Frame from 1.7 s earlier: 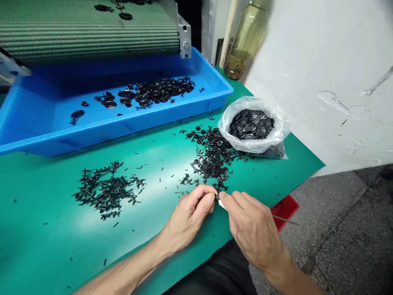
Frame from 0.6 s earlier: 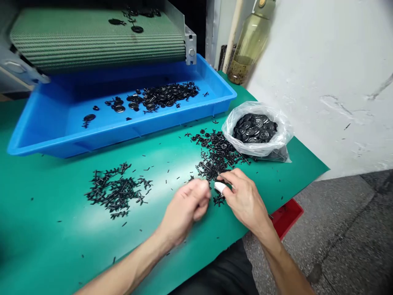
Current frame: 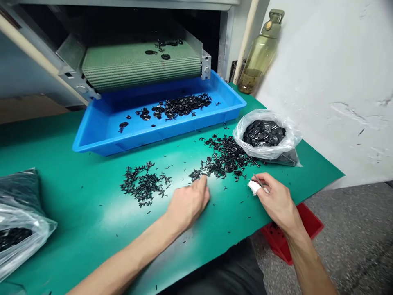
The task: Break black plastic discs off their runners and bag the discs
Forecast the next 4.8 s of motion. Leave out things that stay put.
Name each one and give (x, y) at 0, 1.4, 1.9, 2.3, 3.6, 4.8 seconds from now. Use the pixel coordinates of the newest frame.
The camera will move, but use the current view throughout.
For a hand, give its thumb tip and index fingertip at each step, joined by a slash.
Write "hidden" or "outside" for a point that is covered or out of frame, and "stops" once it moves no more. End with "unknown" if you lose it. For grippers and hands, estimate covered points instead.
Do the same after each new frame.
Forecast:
thin metal hand tool: (263, 186) (255, 206) (254, 208) (257, 206) (248, 174) (223, 194)
handful of small black plastic discs: hidden (212, 193) (207, 200) (209, 196) (204, 196) (211, 191)
small cluster of black plastic runners: (195, 175) (170, 170) stops
left hand: (207, 187)/(207, 179) (217, 190)/(222, 191) (215, 187)/(220, 192) (215, 186)/(219, 194) (211, 178)/(217, 186) (216, 185)/(218, 190)
right hand: (256, 185)/(251, 180) (240, 203)/(225, 196) (240, 205)/(224, 197) (239, 203)/(225, 197) (250, 180)/(238, 173) (230, 200)/(220, 197)

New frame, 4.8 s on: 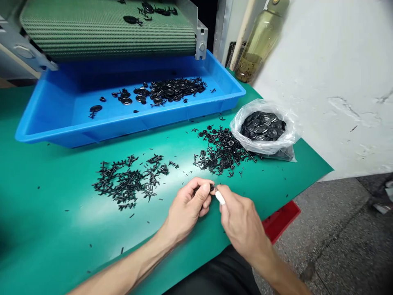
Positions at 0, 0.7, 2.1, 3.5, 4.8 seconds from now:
thin metal hand tool: (219, 192) (237, 189) (255, 210) (232, 175) (232, 187)
handful of small black plastic discs: (207, 191) (201, 202) (206, 197) (199, 194) (200, 190)
left hand: (212, 184)/(214, 189) (212, 181)/(211, 193) (212, 186)/(215, 188) (204, 180)/(208, 176) (215, 185)/(218, 185)
right hand: (227, 199)/(215, 195) (229, 189)/(218, 185) (236, 203)/(219, 195) (232, 181)/(221, 172) (229, 189)/(214, 182)

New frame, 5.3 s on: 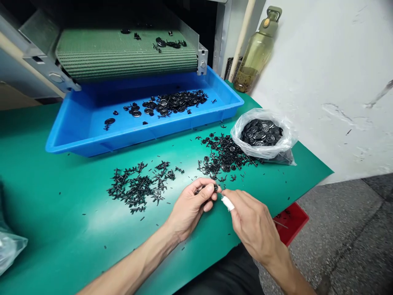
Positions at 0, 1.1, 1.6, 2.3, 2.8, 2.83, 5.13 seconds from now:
thin metal hand tool: (253, 211) (251, 187) (238, 185) (255, 212) (257, 217) (256, 218) (262, 194)
handful of small black plastic discs: (209, 190) (197, 194) (208, 201) (210, 195) (212, 195) (212, 195) hidden
left hand: (216, 184)/(216, 186) (202, 176)/(205, 180) (214, 182)/(218, 183) (215, 184)/(221, 185) (217, 187)/(217, 189) (216, 187)/(216, 189) (79, 223)/(96, 209)
right hand: (236, 203)/(220, 196) (235, 174)/(225, 167) (233, 188)/(222, 179) (238, 199)/(222, 190) (230, 202)/(220, 200) (230, 202)/(219, 201) (243, 177)/(236, 179)

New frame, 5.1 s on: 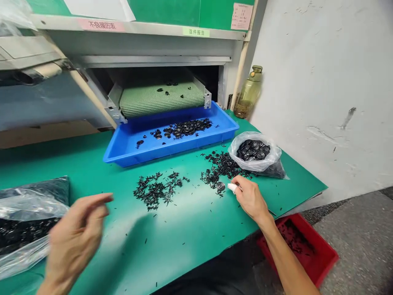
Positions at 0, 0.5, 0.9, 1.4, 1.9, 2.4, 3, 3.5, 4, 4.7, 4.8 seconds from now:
thin metal hand tool: (253, 202) (245, 199) (236, 199) (234, 199) (226, 197) (217, 188) (266, 202) (269, 194) (269, 196) (266, 195) (266, 194)
pile of black plastic discs and runners: (222, 168) (222, 168) (222, 168) (222, 168) (222, 168) (222, 168) (222, 168) (222, 168) (218, 171) (217, 184) (217, 186)
large black plastic disc: (220, 187) (220, 187) (210, 190) (205, 190) (201, 188) (206, 196) (212, 177) hidden hidden hidden hidden
left hand: (119, 206)/(128, 199) (203, 202)/(211, 203) (205, 189)/(211, 186) (204, 190)/(202, 184) (203, 186)/(200, 185) (208, 188)/(205, 190) (216, 175)/(213, 173) (260, 149)/(263, 149) (223, 151)/(226, 150) (223, 164)/(231, 166) (225, 169)/(232, 170)
right hand: (237, 186)/(231, 188) (229, 188)/(222, 190) (222, 191)/(216, 191) (219, 194)/(209, 189) (212, 194)/(204, 189) (215, 191)/(208, 192) (251, 184)/(242, 183) (256, 178)/(249, 173) (254, 181)/(245, 168) (249, 180)/(241, 174) (250, 179)/(243, 172)

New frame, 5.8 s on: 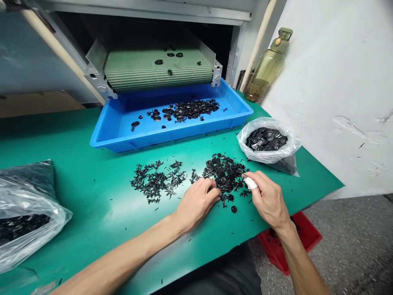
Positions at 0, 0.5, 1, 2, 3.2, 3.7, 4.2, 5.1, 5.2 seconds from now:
thin metal hand tool: (247, 177) (256, 219) (246, 216) (232, 226) (242, 224) (246, 223) (237, 191) (225, 202) (223, 204)
left hand: (218, 196)/(218, 196) (209, 209)/(205, 202) (208, 207)/(208, 201) (208, 203)/(206, 198) (206, 195)/(212, 203) (211, 201)/(211, 204) (207, 197)/(205, 199) (209, 199)/(212, 194) (210, 201)/(214, 196)
right hand: (252, 182)/(242, 177) (235, 213)/(222, 211) (231, 214)/(218, 209) (219, 211)/(209, 203) (228, 219)/(213, 212) (223, 216)/(213, 210) (239, 198)/(231, 189) (231, 210)/(215, 197) (232, 209)/(216, 199)

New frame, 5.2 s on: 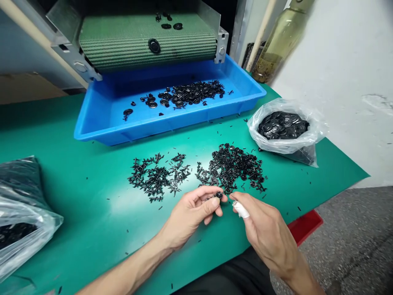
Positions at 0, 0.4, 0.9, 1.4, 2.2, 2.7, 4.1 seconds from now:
thin metal hand tool: (236, 202) (246, 205) (260, 210) (261, 212) (264, 215) hidden (264, 215)
left hand: (221, 199)/(224, 193) (219, 198)/(219, 192) (215, 195)/(216, 191) (215, 196)/(215, 195) (216, 196)/(216, 196) (215, 192)/(215, 194) (216, 193)/(220, 191)
right hand: (247, 207)/(228, 196) (234, 206)/(215, 196) (241, 208)/(225, 201) (237, 208)/(223, 206) (237, 208)/(222, 203) (251, 200)/(239, 188) (246, 206)/(227, 200)

